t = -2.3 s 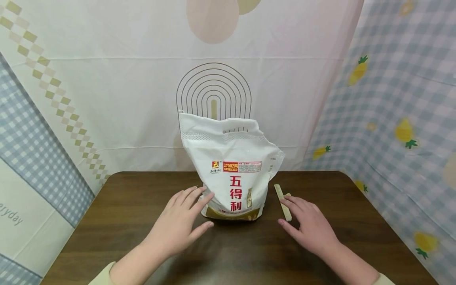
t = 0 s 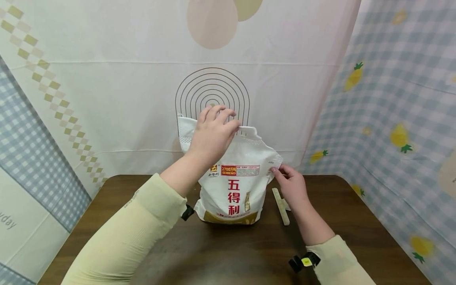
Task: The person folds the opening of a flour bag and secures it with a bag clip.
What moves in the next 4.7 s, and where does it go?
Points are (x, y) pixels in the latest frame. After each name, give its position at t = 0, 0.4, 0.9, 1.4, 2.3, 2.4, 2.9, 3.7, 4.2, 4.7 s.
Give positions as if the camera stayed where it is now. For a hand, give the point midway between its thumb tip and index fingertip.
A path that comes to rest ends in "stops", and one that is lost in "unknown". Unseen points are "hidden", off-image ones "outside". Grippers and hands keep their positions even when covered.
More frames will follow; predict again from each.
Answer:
left hand: (240, 127) (234, 130) (238, 131) (249, 131) (244, 144) (243, 144) (242, 148) unknown
right hand: (273, 168) (273, 170) (273, 171) (278, 162) (263, 167) (263, 167) (267, 170) (270, 171) (279, 174) (285, 190)

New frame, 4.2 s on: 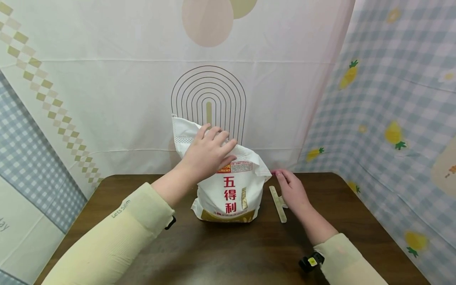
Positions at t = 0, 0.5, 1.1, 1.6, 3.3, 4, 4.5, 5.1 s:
beige bag clip: (279, 203) (279, 203) (279, 204) (281, 202) (277, 172) (273, 172) (271, 170) (266, 165)
right hand: (276, 172) (282, 188) (286, 200) (286, 197) (285, 174) (281, 174) (278, 171) (274, 167)

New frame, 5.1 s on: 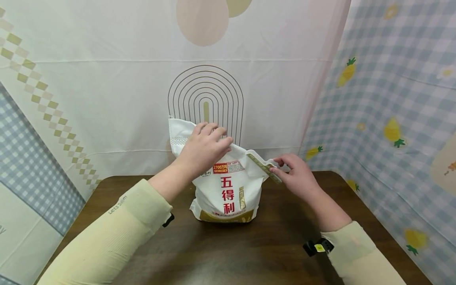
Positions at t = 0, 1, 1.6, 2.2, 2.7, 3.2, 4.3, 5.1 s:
beige bag clip: (264, 165) (257, 160) (254, 159) (248, 157) stops
right hand: (272, 166) (267, 164) (264, 163) (258, 161) (257, 159) stops

